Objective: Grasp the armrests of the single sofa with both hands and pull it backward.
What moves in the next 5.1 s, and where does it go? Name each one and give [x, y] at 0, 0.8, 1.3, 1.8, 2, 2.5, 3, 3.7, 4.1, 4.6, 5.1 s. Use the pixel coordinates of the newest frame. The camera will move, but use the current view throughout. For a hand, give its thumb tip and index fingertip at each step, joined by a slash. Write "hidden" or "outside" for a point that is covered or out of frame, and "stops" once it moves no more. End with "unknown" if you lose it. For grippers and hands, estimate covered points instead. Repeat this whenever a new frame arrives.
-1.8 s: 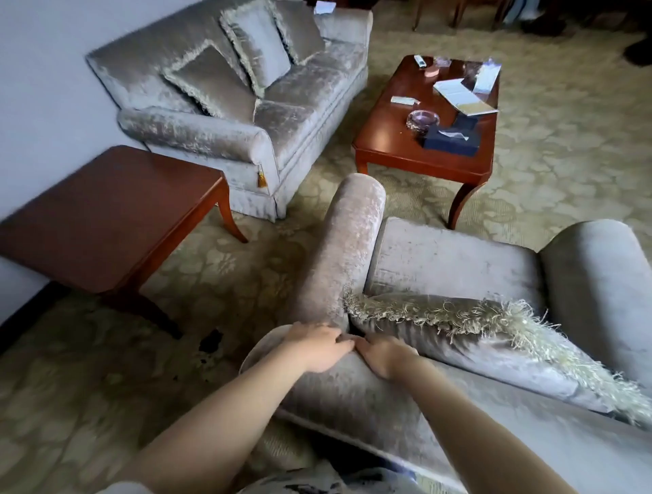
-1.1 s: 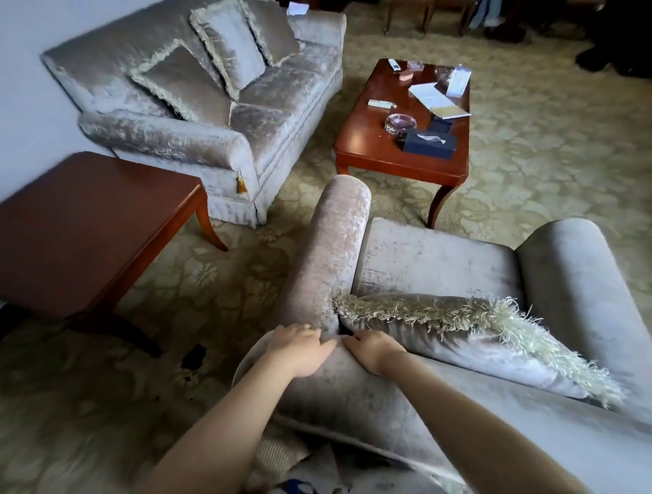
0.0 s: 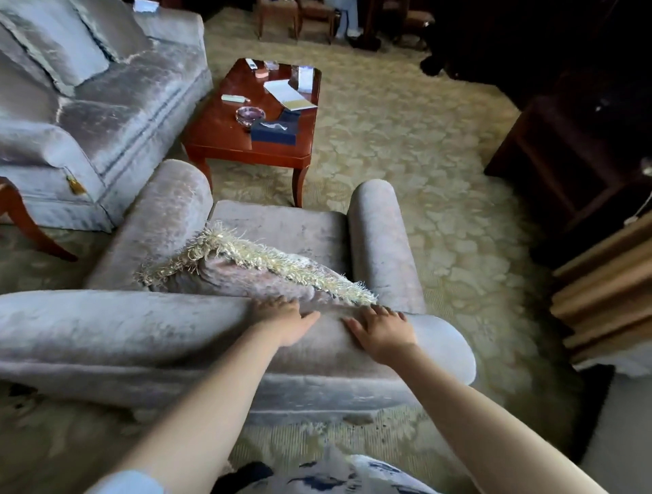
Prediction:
grey velvet single sofa armchair: [270, 300] [294, 233] [291, 297] [267, 311] [254, 303] [188, 231] [189, 222] [199, 294] [236, 297] [287, 291] [304, 287]
left hand: [320, 311]/[294, 294] [369, 300]/[369, 306] [378, 298]/[351, 291] [258, 307]/[237, 289] [169, 309]/[160, 289] [69, 291]/[76, 290] [66, 275]/[70, 284] [44, 289]/[70, 281] [210, 299]/[194, 285] [301, 319]/[282, 311] [301, 312]/[275, 302]
right hand: [346, 319]/[361, 308] [383, 298]/[379, 304] [395, 307]/[402, 310] [275, 317]/[290, 305] [187, 310]/[210, 300] [84, 290]/[108, 293] [86, 275]/[100, 283] [65, 306]/[112, 286] [202, 336]/[213, 302] [326, 339]/[329, 298] [336, 364]/[309, 299]

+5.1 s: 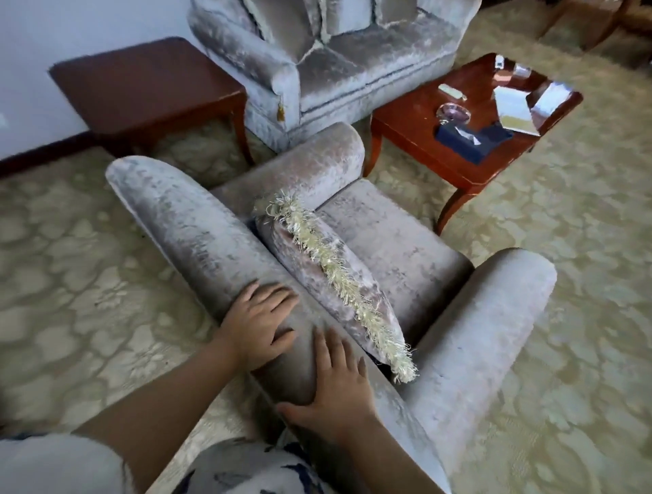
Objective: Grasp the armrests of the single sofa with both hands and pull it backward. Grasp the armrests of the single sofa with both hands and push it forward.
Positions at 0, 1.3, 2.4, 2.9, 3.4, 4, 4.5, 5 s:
grey velvet single sofa armchair: [321, 311] [379, 249] [277, 224] [279, 237] [285, 268] [282, 248] [272, 238] [276, 232]
left hand: [295, 331]/[291, 302] [272, 303]/[239, 354] [265, 298]/[238, 348] [264, 281]/[244, 331] [268, 291]/[245, 338] [262, 265]/[242, 309] [259, 269]/[240, 312] [252, 262]/[231, 303]
right hand: [278, 407]/[318, 325] [324, 307]/[312, 287] [186, 294]/[163, 263] [187, 274]/[177, 269] [189, 286]/[181, 279] [185, 267]/[179, 259] [183, 265]/[174, 258] [175, 261]/[163, 251]

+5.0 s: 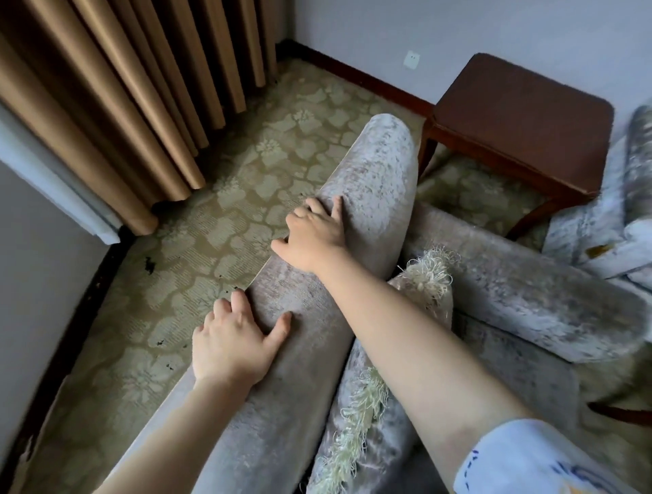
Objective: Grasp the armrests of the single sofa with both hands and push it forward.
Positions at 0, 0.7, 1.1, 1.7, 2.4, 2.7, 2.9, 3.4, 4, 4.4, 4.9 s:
grey velvet single sofa armchair: [357, 326] [335, 343] [347, 331] [352, 314] [403, 252] [406, 243] [408, 239] [389, 228] [373, 255] [356, 273] [326, 338]
left hand: [290, 314]/[243, 310] [287, 315]/[242, 320] [295, 313]/[244, 309] [313, 284]/[270, 286] [323, 270]/[280, 275] [327, 269]/[287, 274] [331, 258]/[287, 264] [320, 239]/[281, 246] [321, 237]/[280, 241] [316, 246]/[286, 247] [210, 225]/[211, 233]
right hand: [273, 234]/[290, 219] [277, 230]/[285, 229] [276, 237]/[290, 229] [296, 216]/[304, 217] [307, 205]/[313, 203] [313, 201]/[318, 202] [314, 195]/[320, 195] [312, 180]/[318, 187] [314, 182]/[317, 186] [325, 186]/[364, 163] [272, 231]/[348, 234]

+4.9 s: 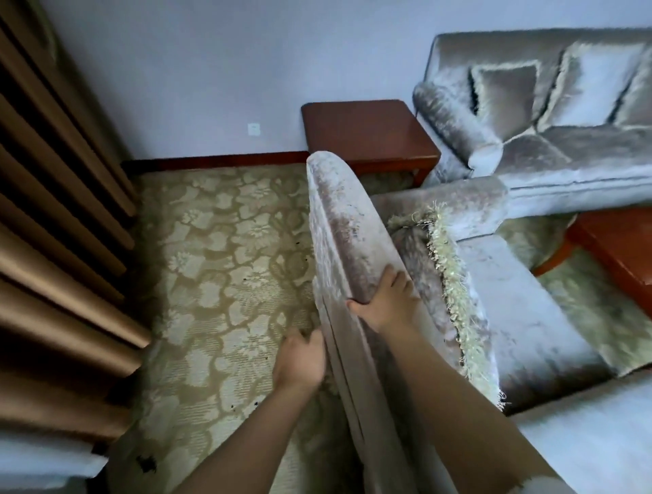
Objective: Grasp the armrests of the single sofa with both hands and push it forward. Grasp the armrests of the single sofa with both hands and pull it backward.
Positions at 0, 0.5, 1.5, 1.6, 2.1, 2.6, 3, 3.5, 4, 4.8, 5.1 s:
grey velvet single sofa armchair: [448, 336] [438, 305] [439, 208] [432, 202] [438, 211] [450, 218] [459, 215] [450, 209] [399, 226] [410, 255] [426, 277]
left hand: [314, 327]/[306, 336] [357, 264]/[347, 260] [351, 190]/[368, 185] [351, 188]/[367, 186] [369, 197]/[372, 200] [376, 210]/[376, 218] [385, 198]/[382, 205] [389, 215]/[391, 217] [387, 210]/[395, 214] [421, 296]/[429, 288] [449, 349]/[453, 332]
right hand: [344, 300]/[393, 264] [348, 285]/[391, 261] [359, 195]/[380, 215] [363, 191]/[388, 210] [371, 205]/[386, 225] [377, 206]/[378, 226] [389, 195]/[389, 215] [392, 215]/[398, 231] [395, 244]/[409, 263] [425, 303]/[432, 318] [454, 361]/[459, 376]

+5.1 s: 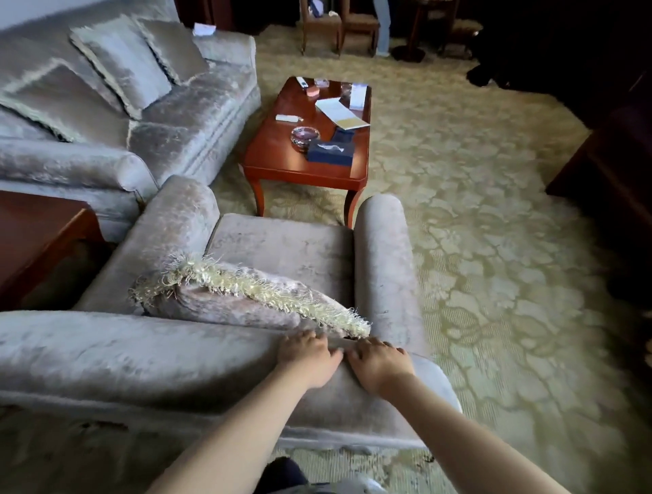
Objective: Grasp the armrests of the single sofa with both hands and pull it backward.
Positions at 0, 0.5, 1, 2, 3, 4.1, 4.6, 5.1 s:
grey velvet single sofa armchair: [260, 326] [287, 259] [278, 318] [182, 315] [205, 245] [151, 246] [165, 236] [125, 308]
left hand: [340, 345]/[319, 329] [349, 332]/[340, 336] [362, 329]/[347, 333] [79, 322]/[82, 304] [113, 297]/[111, 307] [58, 306]/[77, 303] [61, 294]/[75, 298] [30, 304]/[63, 297]
right hand: [351, 347]/[356, 345] [355, 340]/[357, 342] [359, 337]/[364, 346] [84, 322]/[127, 317] [125, 297]/[137, 312] [85, 307]/[123, 309] [81, 291]/[99, 304] [53, 303]/[93, 304]

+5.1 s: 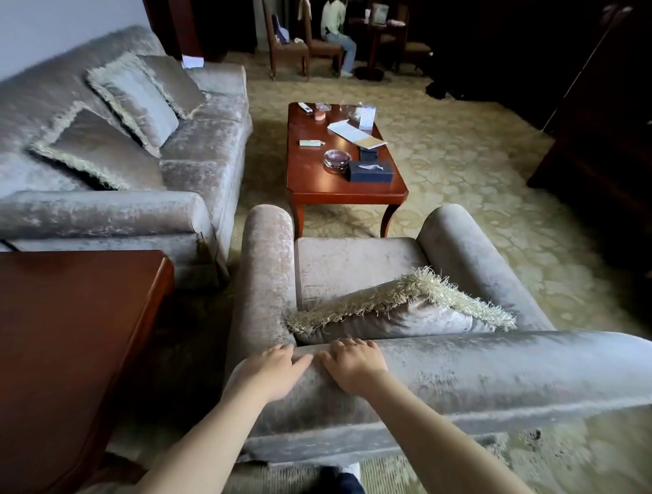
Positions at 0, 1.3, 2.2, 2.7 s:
grey velvet single sofa armchair: [392, 341] [486, 272] [514, 279] [598, 269]
left hand: [309, 355]/[294, 345] [619, 349]/[578, 335] [589, 322]/[561, 326] outside/[629, 347]
right hand: [322, 350]/[333, 345] [609, 331]/[602, 333] [569, 329]/[558, 329] [631, 325]/[601, 319]

